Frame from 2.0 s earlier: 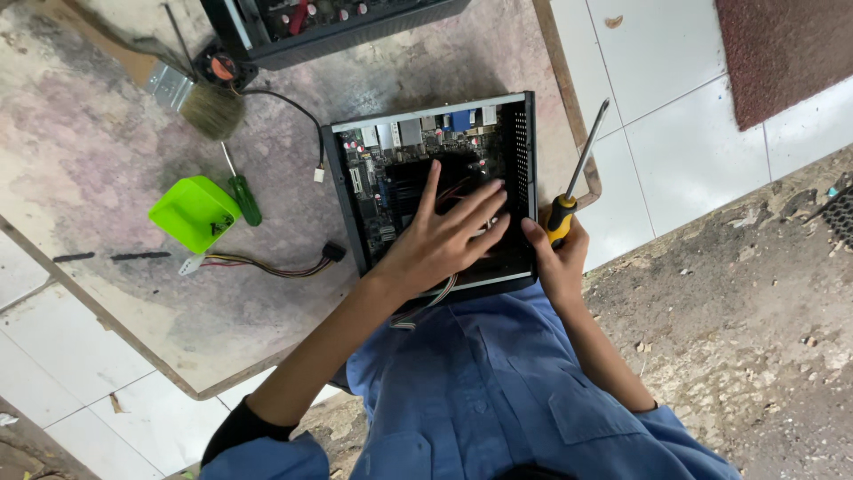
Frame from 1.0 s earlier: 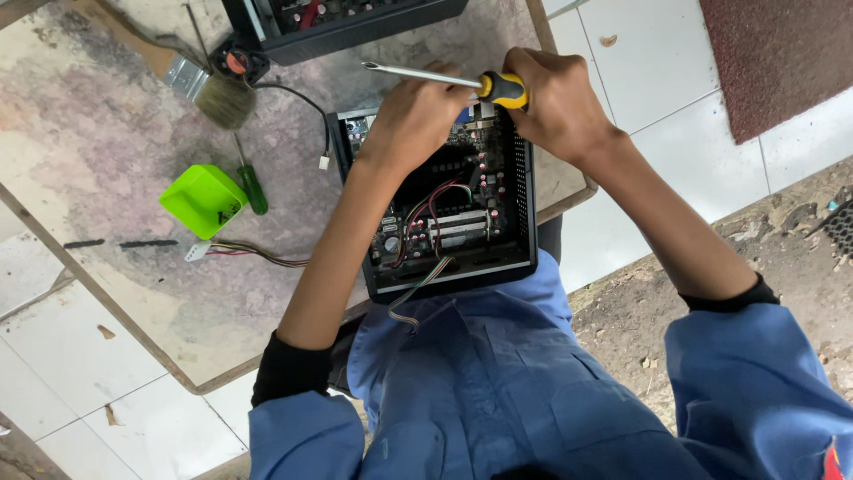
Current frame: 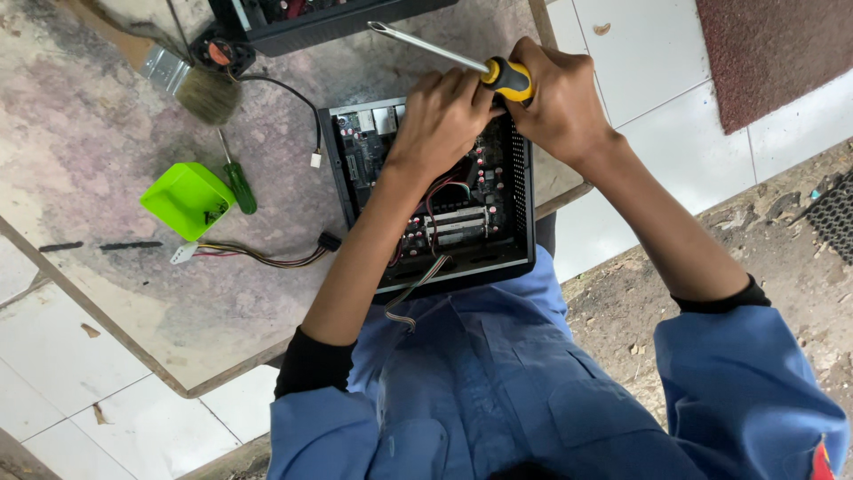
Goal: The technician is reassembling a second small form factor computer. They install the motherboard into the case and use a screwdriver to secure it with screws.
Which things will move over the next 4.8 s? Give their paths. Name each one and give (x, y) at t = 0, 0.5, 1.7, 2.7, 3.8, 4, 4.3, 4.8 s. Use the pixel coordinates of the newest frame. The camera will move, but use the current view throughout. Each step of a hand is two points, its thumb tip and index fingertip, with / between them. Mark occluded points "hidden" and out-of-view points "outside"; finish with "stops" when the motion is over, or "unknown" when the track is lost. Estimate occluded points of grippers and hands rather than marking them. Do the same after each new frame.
yellow and black screwdriver: (490, 72) (495, 67) (489, 66) (472, 80) (500, 73) (503, 65) (516, 52) (538, 32)
small black computer case: (433, 195) (432, 189) (432, 190) (433, 189) (431, 178) (431, 176) (435, 174) (443, 165)
left hand: (497, 106)/(485, 80) (484, 172)/(478, 130) (470, 181)/(486, 169) (487, 191)/(494, 175) (466, 110)/(468, 63) (451, 93)/(467, 61) (477, 95)/(466, 56) (468, 72)/(469, 52)
right hand: (516, 85)/(520, 79) (517, 78)/(519, 76) (509, 73)/(518, 74) (486, 123)/(507, 79) (484, 94)/(513, 73) (489, 97)/(518, 67) (489, 93)/(524, 64) (499, 59)/(540, 35)

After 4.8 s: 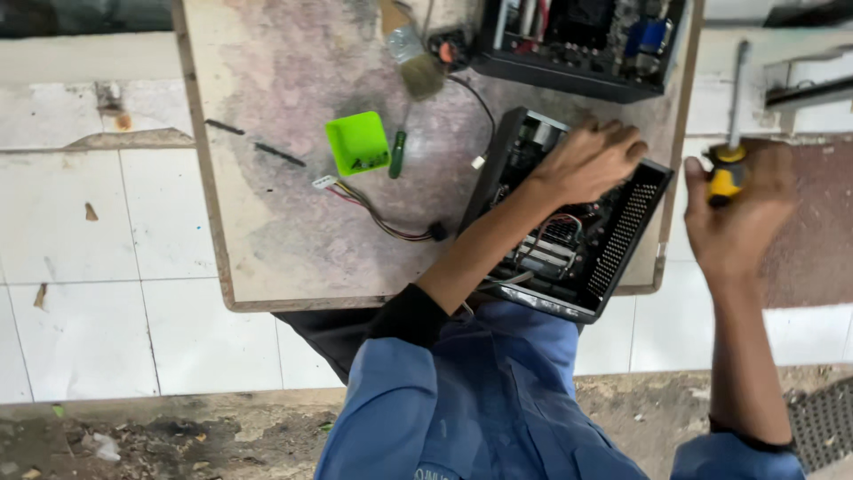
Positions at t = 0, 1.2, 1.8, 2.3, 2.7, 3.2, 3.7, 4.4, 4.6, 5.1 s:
yellow and black screwdriver: (729, 153) (410, 134) (405, 133) (423, 126) (557, 147) (804, 221) (796, 210) (776, 217) (809, 198) (696, 102)
motherboard with black heatsink: (549, 207) (546, 235) (547, 237) (549, 237) (567, 231) (550, 208) (558, 206) (553, 207) (554, 208) (560, 205)
small screw: hidden hidden (344, 141) (345, 130) (439, 118) (679, 134) (685, 131) (674, 141) hidden hidden
left hand: (624, 157)/(635, 143) (558, 129)/(567, 110) (577, 133)/(586, 110) (587, 132)/(597, 107) (646, 172)/(662, 156) (619, 149)/(650, 133) (630, 159)/(696, 132) (607, 171)/(683, 135) (610, 168)/(685, 133) (631, 168)/(660, 143)
right hand: (688, 158)/(727, 156) (450, 153)/(422, 117) (448, 154)/(417, 117) (467, 151)/(443, 101) (595, 180)/(591, 124) (830, 258)/outside (816, 247)/(852, 219) (794, 250)/(829, 224) (839, 243)/outside (654, 154)/(696, 115)

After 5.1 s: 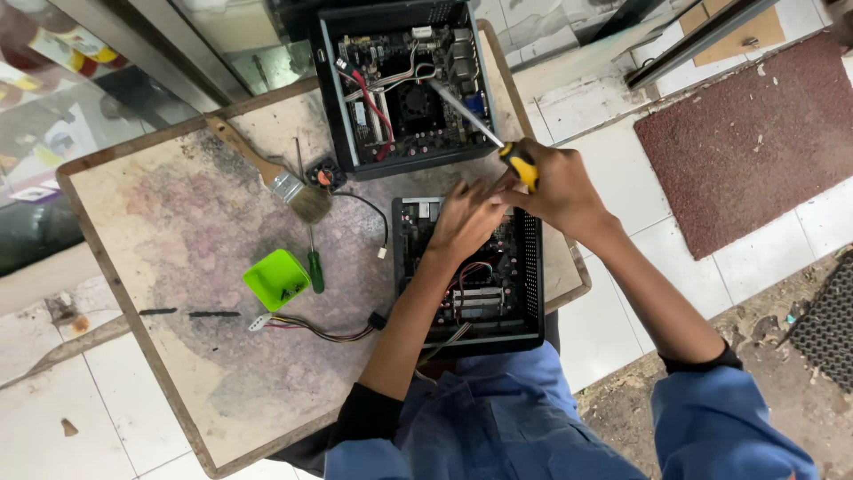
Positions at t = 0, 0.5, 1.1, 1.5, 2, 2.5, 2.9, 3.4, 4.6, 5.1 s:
yellow and black screwdriver: (510, 153) (482, 152) (477, 157) (473, 161) (512, 170) (516, 194) (532, 167) (517, 174) (500, 176) (589, 175)
left hand: (504, 209)/(511, 185) (506, 207)/(506, 199) (508, 208)/(509, 195) (495, 204)/(500, 206) (502, 206)/(506, 198) (506, 212)/(507, 202) (505, 211)/(517, 191) (499, 204)/(508, 197) (492, 205)/(499, 207) (483, 215)/(531, 180)
right hand: (503, 200)/(516, 161) (505, 203)/(502, 168) (502, 202)/(504, 179) (494, 203)/(501, 176) (507, 203)/(521, 192) (514, 212)/(527, 202) (524, 194)/(531, 184) (507, 201)/(516, 187) (509, 205)/(516, 195) (599, 182)/(592, 165)

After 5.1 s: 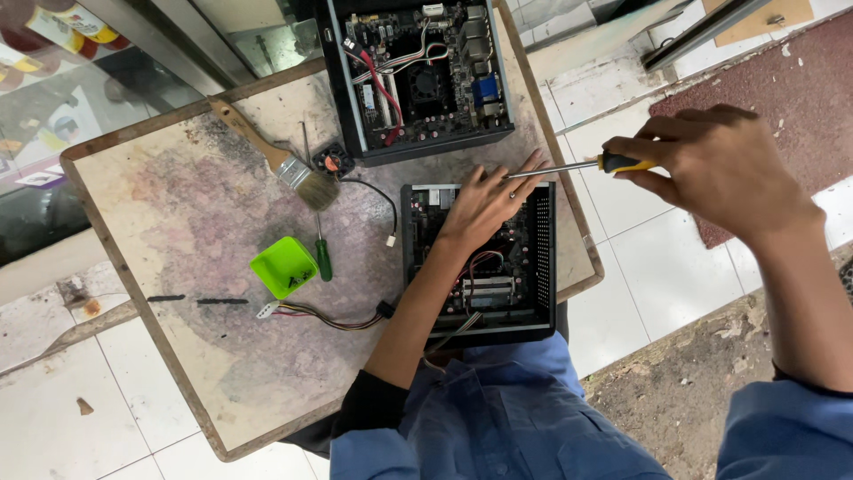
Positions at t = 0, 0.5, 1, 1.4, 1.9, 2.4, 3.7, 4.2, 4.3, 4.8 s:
yellow and black screwdriver: (608, 161) (616, 173) (616, 172) (603, 169) (606, 163) (617, 158) (611, 160) (620, 155) (624, 152) (531, 146)
left hand: (493, 202)/(544, 166) (497, 203)/(543, 166) (496, 202)/(544, 167) (495, 204)/(542, 168) (498, 203)/(542, 170) (502, 200)/(534, 181) (504, 204)/(539, 176) (506, 200)/(533, 182) (505, 200)/(537, 177) (516, 190)/(518, 187)
right hand: (618, 169)/(611, 150) (633, 179)/(626, 162) (634, 176)/(629, 161) (639, 150)/(616, 148) (650, 136)/(618, 137) (662, 135)/(624, 134) (649, 141)/(615, 136) (644, 143)/(626, 132) (638, 138)/(633, 131) (515, 192)/(536, 178)

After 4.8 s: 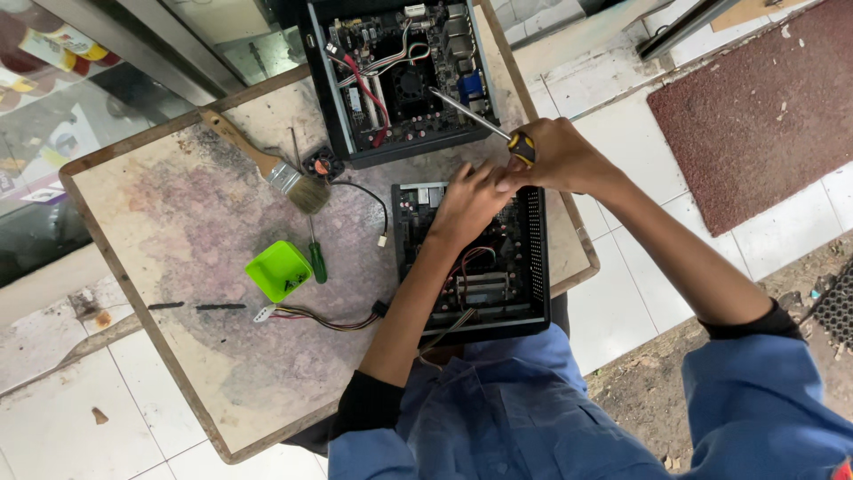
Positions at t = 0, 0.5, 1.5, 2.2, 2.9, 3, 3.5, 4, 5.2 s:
yellow and black screwdriver: (517, 141) (519, 137) (489, 145) (521, 132) (639, 305) (633, 323) (627, 352) (641, 319) (646, 321)
small screw: hidden hidden hidden hidden (567, 268) (558, 278) (523, 303) (534, 323) (534, 312)
left hand: (506, 186)/(506, 183) (506, 183)/(507, 182) (500, 184)/(509, 183) (508, 198)/(520, 173) (563, 272)/(572, 254) (554, 283)/(562, 268) (519, 301)/(524, 293) (521, 327)/(524, 319) (531, 323)/(537, 307)
right hand: (503, 188)/(523, 174) (506, 185)/(518, 161) (492, 189)/(507, 168) (514, 173)/(517, 142) (564, 274)/(594, 276) (556, 287)/(586, 290) (571, 351)/(577, 317) (633, 329)/(639, 316) (633, 326)/(644, 311)

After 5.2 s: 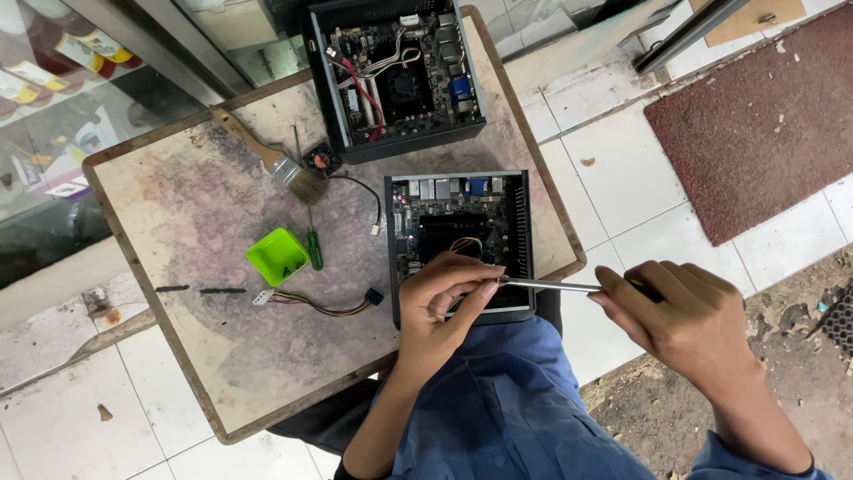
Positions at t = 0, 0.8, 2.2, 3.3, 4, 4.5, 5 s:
yellow and black screwdriver: (606, 289) (657, 235) (587, 218) (618, 248) (603, 252) (596, 249) (614, 250)
small screw: (501, 280) (564, 202) hidden (560, 197) (548, 201) (538, 198) (569, 198)
left hand: (495, 285)/(499, 269) (495, 200)/(489, 168) (484, 168)/(488, 168) (501, 244)/(484, 160) (478, 255)/(502, 194) (486, 253)/(492, 186) (501, 274)/(522, 205)
right hand: (594, 294)/(605, 282) (650, 236)/(659, 232) (580, 222)/(575, 226) (617, 248)/(619, 256) (601, 253)/(599, 259) (597, 249)/(599, 257) (615, 250)/(611, 261)

